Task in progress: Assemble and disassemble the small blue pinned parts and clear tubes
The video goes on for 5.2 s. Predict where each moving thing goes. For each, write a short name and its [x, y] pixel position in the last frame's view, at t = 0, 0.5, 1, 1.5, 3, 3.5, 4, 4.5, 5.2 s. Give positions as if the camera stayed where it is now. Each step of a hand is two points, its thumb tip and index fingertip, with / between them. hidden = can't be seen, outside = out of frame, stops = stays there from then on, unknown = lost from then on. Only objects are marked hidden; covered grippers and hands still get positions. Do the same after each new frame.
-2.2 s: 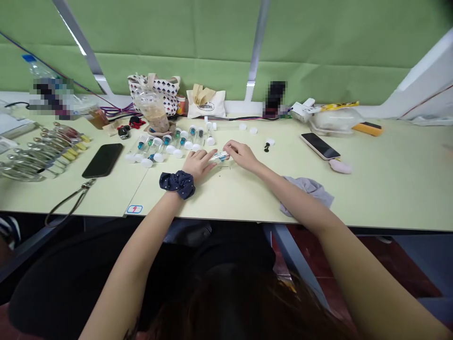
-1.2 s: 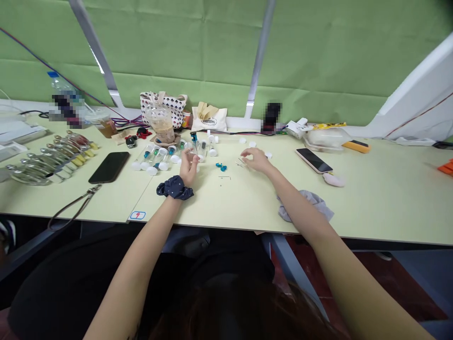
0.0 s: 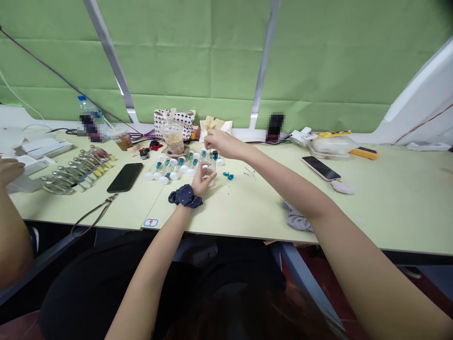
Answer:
white tube cap: [275, 163] [275, 163] [275, 163] [264, 146] [204, 155] [207, 161] [209, 161] [207, 163] [192, 164]
clear plastic tube: [210, 174] [210, 174] [209, 176] [208, 174] [208, 172] [208, 172] [208, 170] [207, 172] [192, 168]
left hand: [217, 174]/[211, 165] [216, 174]/[211, 165] [215, 174]/[209, 165] [215, 174]/[209, 165] [214, 174]/[211, 167] [216, 175]/[213, 168] [216, 175]/[213, 167] [215, 177]/[212, 173] [199, 170]/[192, 165]
right hand: [210, 148]/[208, 152] [209, 136]/[207, 140] [272, 162]/[268, 157] [262, 151]/[265, 144] [206, 157]/[203, 152] [209, 163]/[202, 157] [206, 165]/[203, 158] [206, 169]/[203, 156] [191, 160]/[187, 157]

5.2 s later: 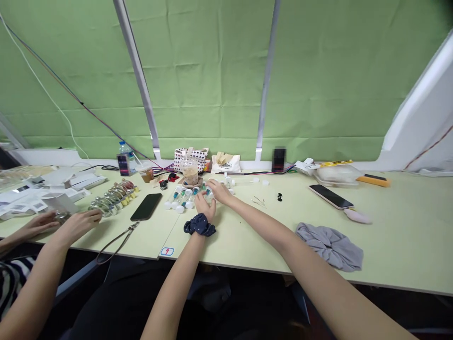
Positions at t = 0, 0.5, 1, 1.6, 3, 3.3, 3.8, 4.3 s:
left hand: [214, 198]/[208, 194] [214, 201]/[212, 197] [219, 203]/[218, 199] [231, 208]/[236, 201] [237, 208]/[234, 205] [237, 207]/[236, 204] [240, 210]/[237, 205] [240, 211]/[238, 206]
right hand: [207, 190]/[204, 187] [240, 183]/[234, 176] [249, 186]/[245, 180] [254, 197]/[256, 194] [254, 198]/[254, 199] [253, 195]/[253, 196] [243, 202]/[243, 204] [240, 205]/[241, 206]

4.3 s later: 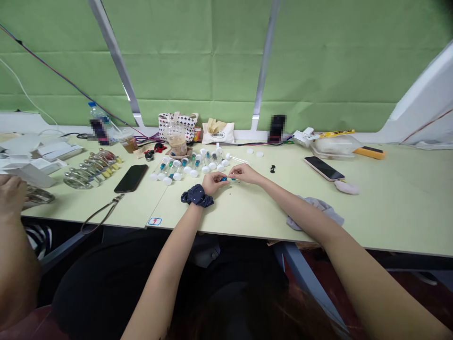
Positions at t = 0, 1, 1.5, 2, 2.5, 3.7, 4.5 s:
blue metal pinned part: [224, 179] hidden hidden hidden hidden hidden [213, 175]
empty clear tube with white cap: [237, 160] [229, 156] [235, 154] [243, 150] stops
left hand: [229, 183]/[227, 178] [227, 176]/[226, 177] [223, 174]/[222, 176] [222, 173]/[221, 175] [215, 170]/[215, 172] [217, 170]/[216, 173] [214, 167]/[213, 171]
right hand: [229, 177]/[230, 178] [226, 154]/[222, 156] [233, 165]/[229, 161] [232, 169]/[230, 168] [223, 166]/[220, 160] [238, 172]/[238, 173] unknown

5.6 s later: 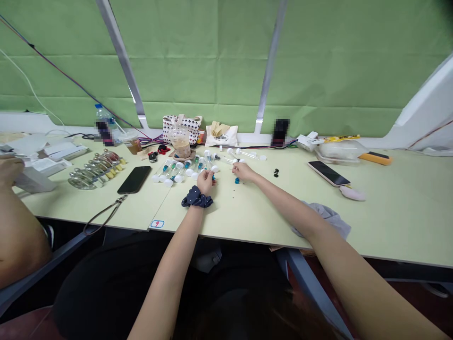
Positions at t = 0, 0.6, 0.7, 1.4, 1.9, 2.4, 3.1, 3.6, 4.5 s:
blue metal pinned part: [214, 178] [217, 179] [217, 179] [217, 178] [218, 180] [218, 180] [225, 189] [229, 187] [228, 185]
left hand: [214, 171]/[213, 174] [219, 172]/[216, 176] [219, 171]/[216, 176] [219, 173]/[218, 175] [221, 173]/[220, 176] [221, 173]/[220, 176] [229, 184]/[227, 185] [231, 190]/[231, 184] [230, 188]/[229, 183]

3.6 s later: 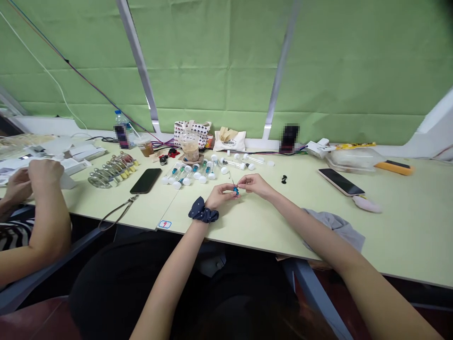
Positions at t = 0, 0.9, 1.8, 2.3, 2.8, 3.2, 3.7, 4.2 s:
right hand: [238, 187]/[238, 187] [236, 187]/[237, 187] [249, 190]/[246, 193] [250, 194]/[246, 193] [249, 196]/[244, 194] stops

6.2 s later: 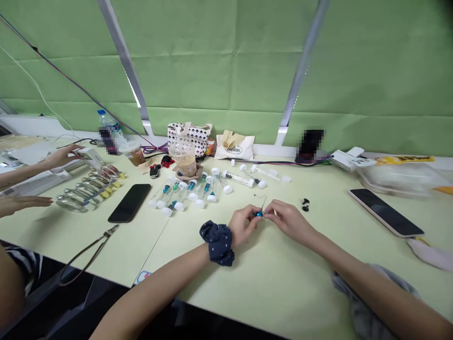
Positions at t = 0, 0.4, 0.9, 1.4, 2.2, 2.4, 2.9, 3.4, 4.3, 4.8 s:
thin metal pin: [263, 203] [266, 207] [261, 207] [258, 211] [255, 209] [254, 209] [255, 209] hidden hidden hidden
left hand: [262, 218]/[264, 214] [261, 221]/[265, 214] [262, 218]/[261, 216] [262, 222]/[260, 221] [261, 217]/[256, 220] stops

